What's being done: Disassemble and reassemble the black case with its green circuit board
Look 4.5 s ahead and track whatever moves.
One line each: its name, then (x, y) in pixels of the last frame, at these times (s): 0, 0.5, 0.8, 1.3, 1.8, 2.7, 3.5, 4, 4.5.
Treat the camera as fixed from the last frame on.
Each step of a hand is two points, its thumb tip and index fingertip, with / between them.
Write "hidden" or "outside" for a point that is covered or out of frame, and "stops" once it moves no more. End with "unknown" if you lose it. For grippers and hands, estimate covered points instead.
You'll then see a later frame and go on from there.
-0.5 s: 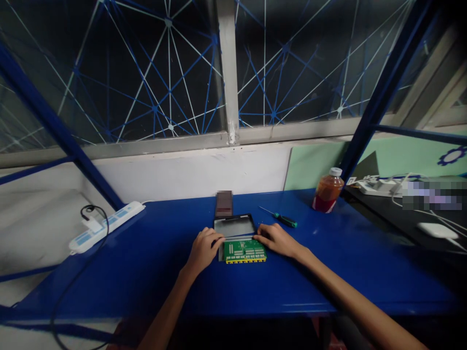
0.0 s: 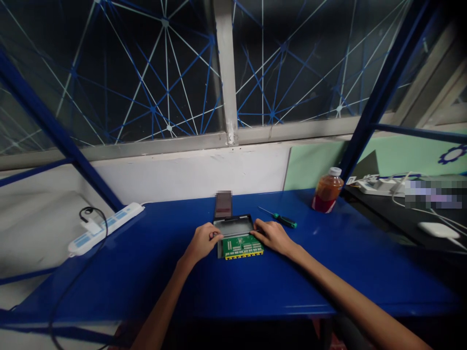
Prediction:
green and black screwdriver: (283, 220) (283, 220) (283, 220) (279, 221) (240, 196) (237, 214) (236, 216) (240, 215) (242, 217)
left hand: (222, 234)/(222, 237) (220, 233)/(222, 235) (220, 233)/(221, 237) (223, 230)/(225, 231) (246, 217)/(247, 207) (251, 231)/(253, 235) (250, 232)/(252, 233) stops
right hand: (252, 232)/(256, 232) (248, 233)/(252, 233) (262, 215)/(266, 218) (283, 223)/(285, 220) (257, 193)/(260, 194) (250, 210)/(251, 207) (248, 213)/(248, 209) (244, 220)/(248, 217) (242, 221)/(244, 217)

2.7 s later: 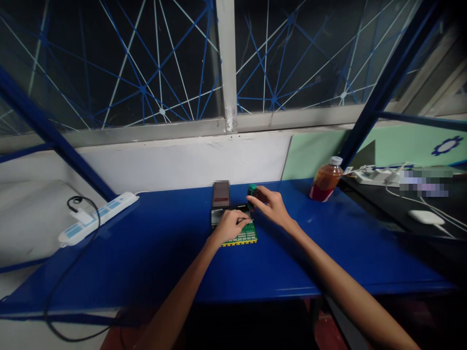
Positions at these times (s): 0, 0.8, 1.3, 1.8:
right hand: (249, 199)/(251, 196) (248, 202)/(248, 198) (243, 209)/(247, 206) (242, 210)/(244, 206)

